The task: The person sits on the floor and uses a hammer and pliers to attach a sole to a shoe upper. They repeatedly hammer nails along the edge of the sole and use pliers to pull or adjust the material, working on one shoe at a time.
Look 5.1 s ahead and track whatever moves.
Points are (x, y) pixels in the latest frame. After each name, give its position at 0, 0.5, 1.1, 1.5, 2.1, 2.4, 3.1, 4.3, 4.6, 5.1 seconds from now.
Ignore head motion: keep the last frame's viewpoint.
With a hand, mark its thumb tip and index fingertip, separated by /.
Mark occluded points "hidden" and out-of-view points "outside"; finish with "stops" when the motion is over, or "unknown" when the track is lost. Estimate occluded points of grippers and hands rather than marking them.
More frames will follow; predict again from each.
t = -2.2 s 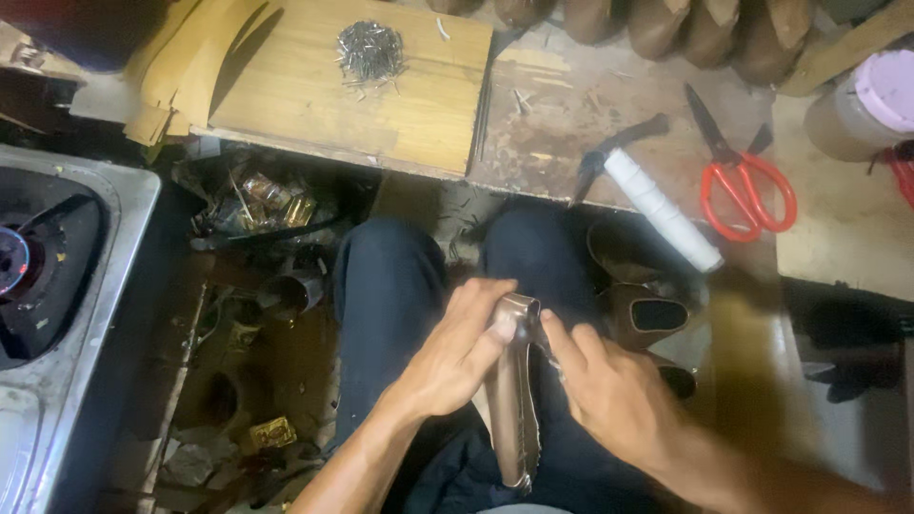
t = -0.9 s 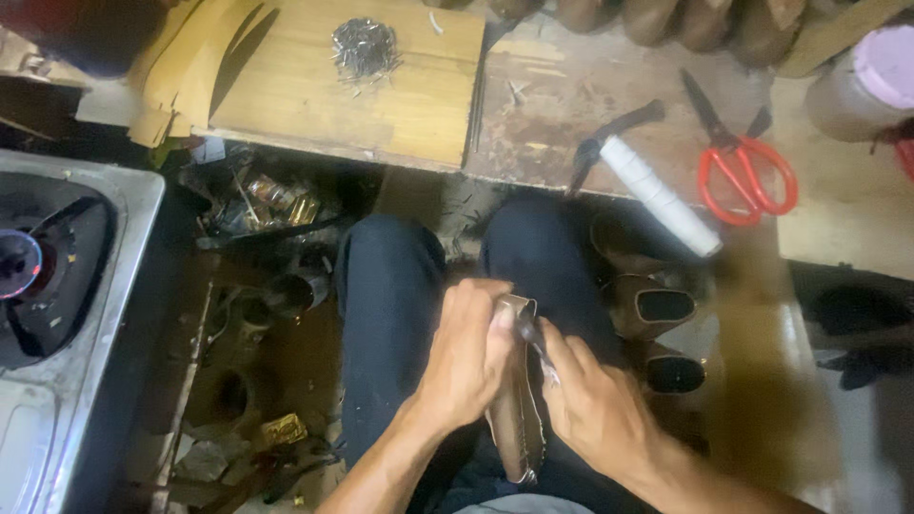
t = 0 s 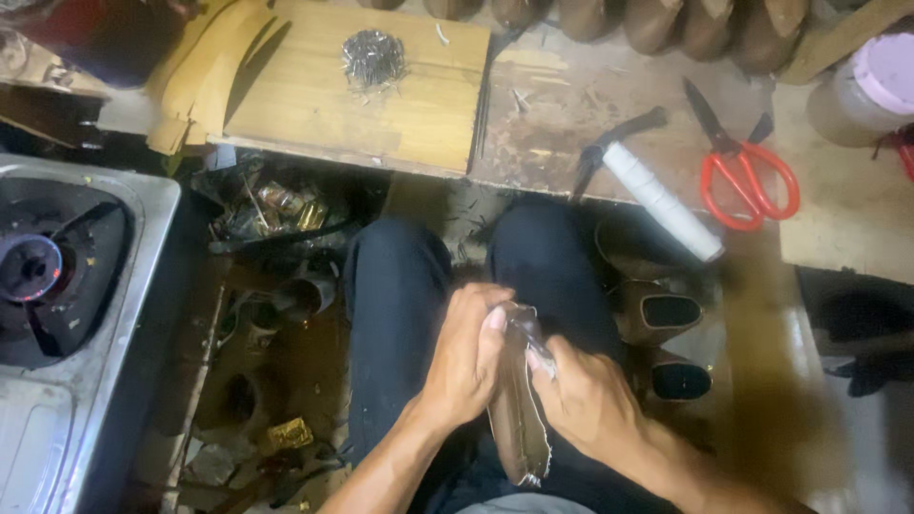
brown shoe upper on a last: (517, 395) (505, 385) (505, 384) (498, 387) (412, 297) (416, 313) (436, 321) (445, 333) (451, 337) (448, 340)
pliers with white-wrapped handles: (541, 357) (581, 377) (523, 344) (518, 357) (468, 343) (471, 339) (468, 384) (458, 396) (479, 419) (463, 425)
left hand: (498, 316)/(505, 296) (460, 286)/(488, 283) (456, 277)/(483, 286) (450, 282)/(475, 290) (386, 298)/(388, 256) (403, 318)/(399, 278) (420, 341)/(406, 299) (422, 359)/(419, 320) (440, 383)/(438, 337) (430, 391)/(438, 344)
right hand: (536, 370)/(549, 363) (568, 391)/(563, 359) (524, 354)/(533, 345) (520, 365)/(539, 369) (463, 352)/(460, 356) (487, 359)/(461, 311) (473, 400)/(456, 351) (462, 396)/(454, 350) (472, 437)/(465, 390) (464, 423)/(456, 371)

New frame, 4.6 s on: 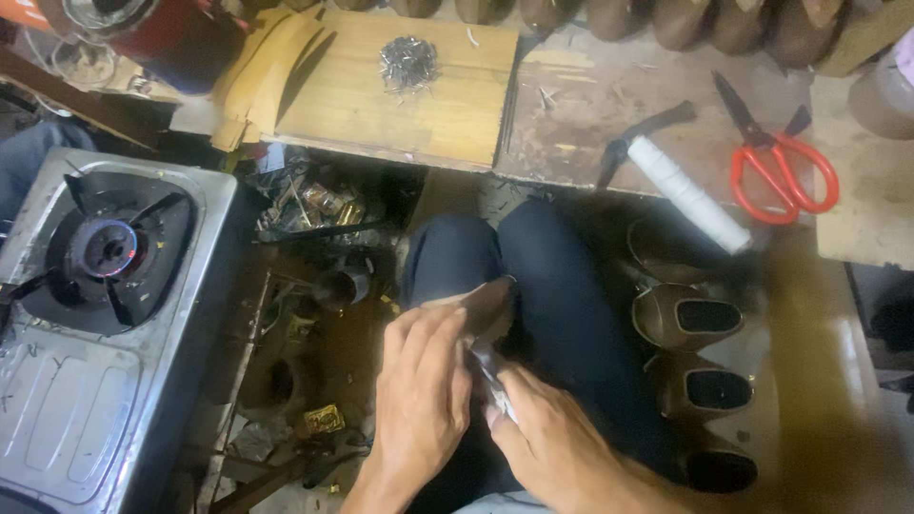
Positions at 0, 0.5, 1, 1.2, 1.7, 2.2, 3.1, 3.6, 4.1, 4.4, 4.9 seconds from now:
brown shoe upper on a last: (471, 313) (469, 316) (461, 322) (463, 323) (459, 319) (483, 299) (493, 267) (498, 274) (500, 271) (502, 267) (497, 253)
pliers with white-wrapped handles: (496, 390) (481, 394) (480, 406) (477, 421) (483, 405) (555, 451) (551, 409) stops
hammer with white-wrapped handle: (676, 183) (676, 183) (676, 183) (676, 183) (676, 183) (676, 183) (676, 183) (669, 201) (535, 379) (510, 343) (559, 368)
left hand: (460, 356)/(459, 311) (451, 363)/(459, 317) (431, 374)/(446, 322) (433, 373)/(446, 322) (436, 362)/(444, 323) (396, 309)/(418, 289) (450, 319)/(444, 272) (458, 325)/(428, 260) (447, 318)/(428, 257) (450, 310)/(427, 250) (457, 294)/(430, 236)
right hand: (491, 413)/(485, 368) (484, 401)/(478, 351) (469, 413)/(468, 396) (476, 425)/(457, 418) (472, 413)/(469, 397) (554, 473)/(534, 425) (635, 211)/(645, 168) (630, 238)/(673, 198) (482, 393)/(474, 327) (485, 346)/(473, 299) (512, 387)/(491, 315)

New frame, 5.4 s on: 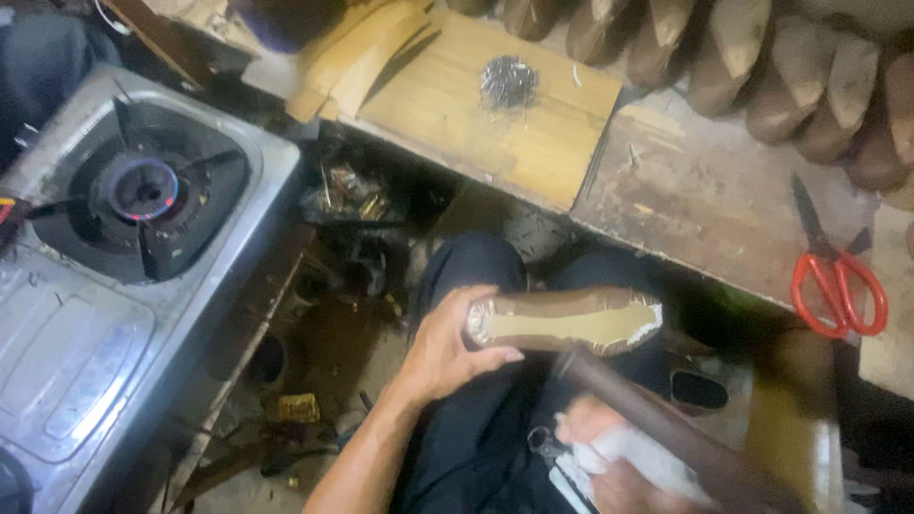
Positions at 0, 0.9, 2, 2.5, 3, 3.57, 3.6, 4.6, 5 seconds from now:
brown shoe upper on a last: (563, 321) (562, 322) (566, 334) (585, 328) (594, 339) stops
hammer with white-wrapped handle: (650, 454) (584, 377) (732, 454) (637, 377) (635, 409) (750, 471) (788, 492) (636, 416) (643, 404)
left hand: (511, 359)/(491, 291) (512, 365)/(490, 295) (512, 377)/(492, 306) (565, 358)/(576, 278) (562, 340)/(583, 291) (562, 349)/(586, 297) (562, 347)/(586, 297) (566, 357)/(585, 297) (563, 350)/(589, 290)
right hand: (585, 476)/(571, 400) (554, 414)/(559, 392) (721, 474)/(723, 419) (631, 406)/(645, 411) (638, 432)/(649, 395) (727, 475)/(736, 435) (775, 493)/(787, 445) (636, 438)/(641, 433) (641, 437)/(643, 427)

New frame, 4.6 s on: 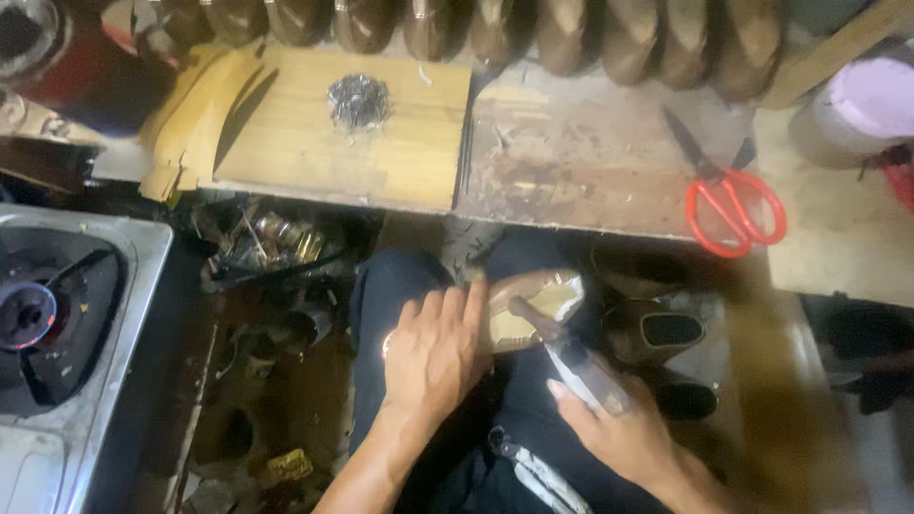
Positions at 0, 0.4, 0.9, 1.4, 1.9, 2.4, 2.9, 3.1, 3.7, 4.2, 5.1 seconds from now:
hammer with white-wrapped handle: (574, 374) (582, 359) (574, 380) (800, 443) (606, 348) (609, 347) (704, 424) (581, 398) (630, 453) (554, 412) (554, 394)
left hand: (475, 342)/(475, 278) (471, 335)/(477, 269) (465, 337)/(477, 277) (475, 345)/(484, 275) (480, 355)/(487, 272) (482, 365)/(488, 279) (483, 352)/(486, 267) (480, 356)/(487, 267) (485, 358)/(482, 269) (483, 355)/(483, 268) (491, 361)/(484, 271)
right hand: (561, 401)/(568, 393) (571, 397)/(574, 386) (564, 401)/(570, 381) (703, 422)/(689, 399) (586, 364)/(606, 340) (585, 370)/(597, 361) (641, 437)/(668, 370) (572, 424)/(582, 390) (593, 431)/(612, 402) (538, 425)/(548, 393) (533, 406)/(533, 380)

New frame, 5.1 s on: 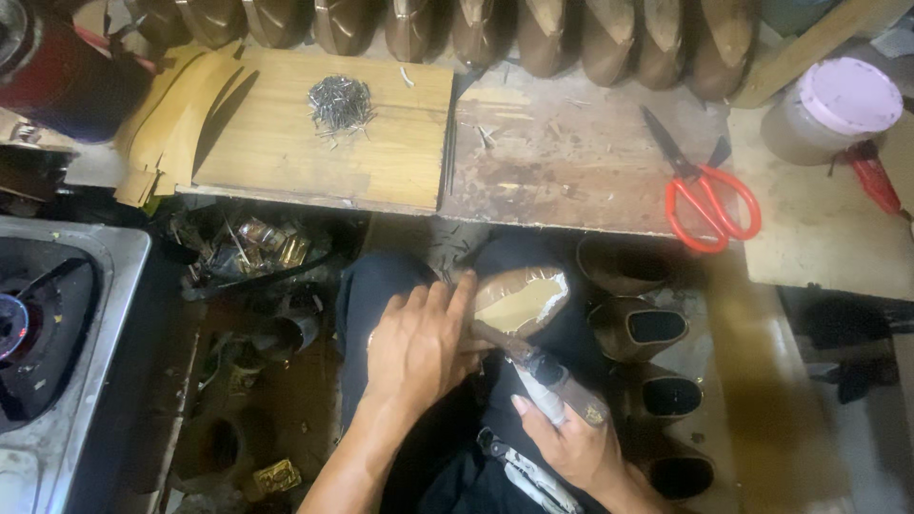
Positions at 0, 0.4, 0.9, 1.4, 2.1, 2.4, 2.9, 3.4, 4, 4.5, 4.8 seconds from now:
hammer with white-wrapped handle: (541, 391) (540, 393) (542, 397) (603, 419) (634, 414) (553, 373) (558, 365) stops
right hand: (521, 403)/(520, 378) (518, 404)/(521, 387) (522, 408)/(517, 393) (566, 439)/(577, 398) (577, 402)/(578, 386) (532, 381)/(537, 359) (528, 377)/(544, 350) (529, 379)/(547, 353) (532, 376)/(549, 364) (533, 375)/(554, 354) (532, 373)/(551, 338)

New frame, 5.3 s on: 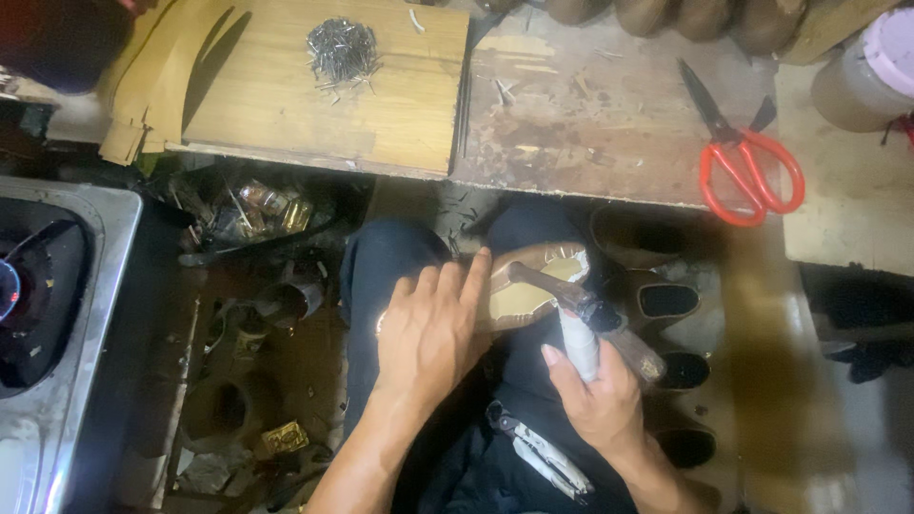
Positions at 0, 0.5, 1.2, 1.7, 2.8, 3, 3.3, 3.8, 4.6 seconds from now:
brown shoe upper on a last: (496, 294) (496, 293) (501, 294) (477, 290) (477, 290) (477, 290) (477, 290) (480, 292) (486, 285)
hammer with white-wrapped handle: (580, 343) (662, 418) (587, 359) (588, 334) (596, 332) (594, 333) (597, 337) (614, 295) (606, 243)
tan curved strip: hidden hidden hidden hidden (176, 19) (126, 15) (345, 178) (480, 341) (495, 298)
left hand: (476, 325)/(482, 245) (482, 326)/(482, 246) (499, 347)/(485, 255) (369, 334)/(336, 277) (185, 59)/(190, 79) (117, 28)/(127, 54) (279, 206)/(279, 191) (388, 347)/(369, 295) (418, 325)/(400, 276)
right hand: (552, 357)/(570, 320) (608, 427)/(610, 415) (563, 375)/(579, 346) (560, 365)/(557, 347) (564, 347)/(584, 320) (562, 346)/(580, 323) (564, 359)/(574, 331) (569, 328)/(585, 294) (571, 275)/(584, 248)

